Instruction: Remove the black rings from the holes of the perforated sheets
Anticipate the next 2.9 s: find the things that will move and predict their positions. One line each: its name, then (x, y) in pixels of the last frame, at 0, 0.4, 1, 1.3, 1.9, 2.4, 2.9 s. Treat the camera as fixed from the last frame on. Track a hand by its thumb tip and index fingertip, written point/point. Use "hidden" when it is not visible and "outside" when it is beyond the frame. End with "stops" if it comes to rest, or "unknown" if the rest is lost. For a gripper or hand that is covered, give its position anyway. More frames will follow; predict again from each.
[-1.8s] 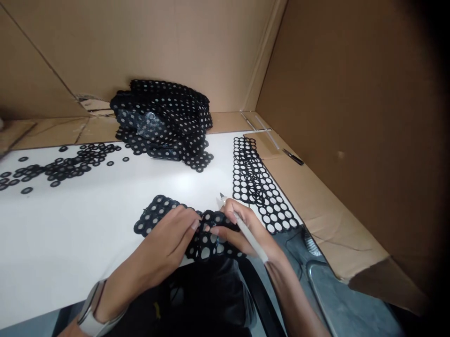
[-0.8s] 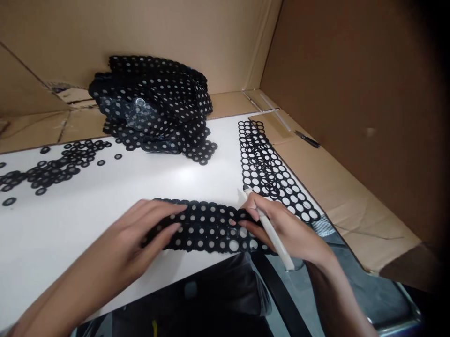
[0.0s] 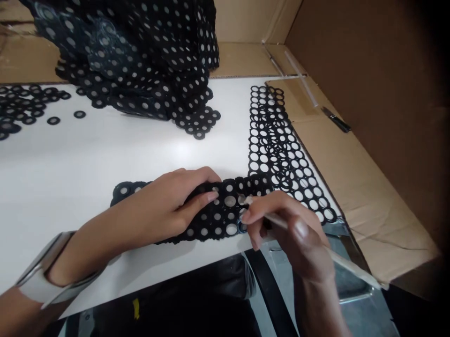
black perforated rubber sheet: (204, 212) (202, 214) (202, 215) (201, 215) (201, 215) (201, 215) (202, 221)
white craft knife: (313, 243) (298, 234) (291, 239) (286, 238) (276, 239) (311, 223) (267, 217)
left hand: (214, 193)/(223, 188) (217, 192)/(224, 190) (216, 199)/(219, 193) (216, 196)/(217, 195) (215, 197)/(217, 199) (216, 197)/(218, 198) (205, 209)/(201, 215)
right hand: (278, 215)/(244, 220) (253, 202)/(240, 202) (241, 220)/(248, 216) (239, 217)/(245, 216) (232, 216)/(234, 214) (265, 182)/(287, 198) (224, 215)/(250, 204)

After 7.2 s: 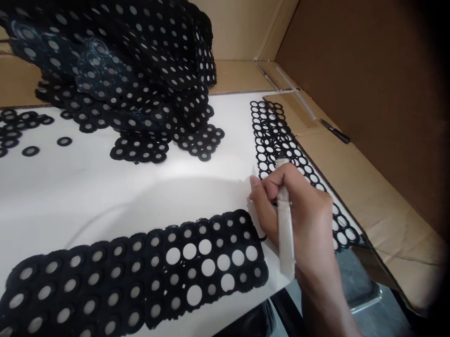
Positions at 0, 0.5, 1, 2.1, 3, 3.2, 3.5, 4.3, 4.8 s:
black perforated rubber sheet: (144, 276) (144, 276) (165, 277) (163, 292) (156, 300) (154, 302) (154, 305) (141, 295) (138, 291)
white craft knife: (285, 223) (286, 223) (360, 254) (349, 299) (326, 306) (326, 314) (306, 299) outside outside
right hand: (255, 182)/(273, 203) (252, 183)/(275, 201) (313, 198)/(278, 210) (281, 277)/(302, 278) (263, 275)/(280, 275) (264, 279)/(277, 278) (260, 267)/(268, 268) (351, 285)/(310, 313) (276, 278)/(264, 314)

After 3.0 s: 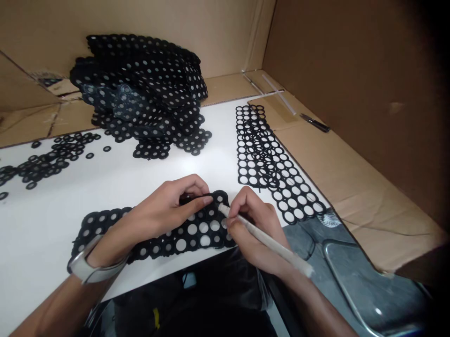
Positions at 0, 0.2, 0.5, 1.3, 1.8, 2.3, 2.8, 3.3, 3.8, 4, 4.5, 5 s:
black perforated rubber sheet: (160, 238) (159, 239) (159, 239) (152, 238) (151, 235) (151, 236) (152, 225) (149, 226) (143, 237) (149, 237) (147, 236) (160, 232)
white craft knife: (264, 239) (262, 242) (251, 235) (285, 245) (266, 250) (257, 247) (310, 243) (250, 212) (243, 222) (254, 224) (242, 231) (259, 227)
left hand: (214, 196)/(207, 199) (212, 196)/(208, 199) (212, 197)/(210, 199) (212, 208)/(208, 202) (207, 196)/(205, 198) (208, 197)/(210, 199) (203, 189)/(205, 190) (200, 194)/(192, 194) (197, 201)/(189, 220) (185, 191)/(181, 214) (201, 214)/(197, 229) (128, 168)/(149, 179)
right hand: (228, 225)/(235, 220) (228, 227)/(231, 220) (226, 219)/(226, 215) (259, 210)/(249, 239) (223, 213)/(224, 244) (219, 212)/(223, 241) (294, 198)/(278, 230) (209, 204)/(236, 200) (206, 216)/(229, 209) (213, 215)/(238, 210) (215, 219)/(233, 220) (225, 217)/(246, 211)

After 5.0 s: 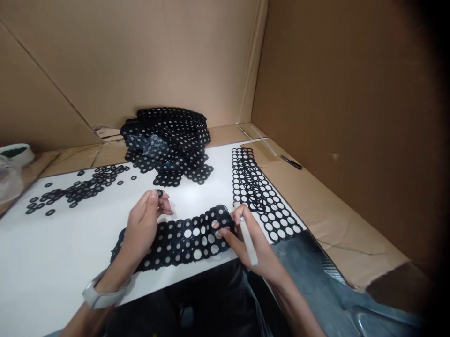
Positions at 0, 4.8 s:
black perforated rubber sheet: (174, 242) (196, 243)
left hand: (159, 192)/(169, 201) (128, 247)/(130, 234)

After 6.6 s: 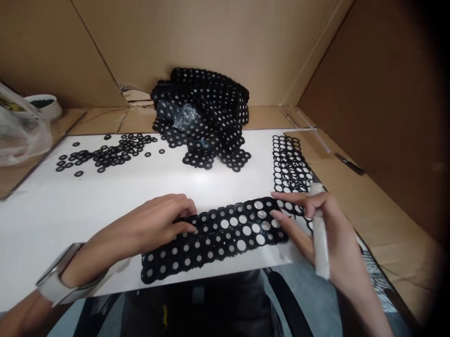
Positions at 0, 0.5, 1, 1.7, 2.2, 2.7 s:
black perforated rubber sheet: (221, 234) (217, 225) (210, 229) (210, 227) (212, 230) (214, 230)
white craft knife: (320, 231) (241, 179) (233, 214) (240, 207) (229, 210) (228, 212)
left hand: (192, 223)/(190, 221) (187, 206)/(199, 205) (190, 203)/(196, 203) (190, 199)/(191, 203) (189, 205)/(186, 209) (194, 211)/(186, 217)
right hand: (276, 212)/(306, 218) (230, 168)/(221, 182) (212, 211)/(214, 209) (216, 193)/(209, 192) (201, 214)/(220, 205) (205, 212)/(219, 206)

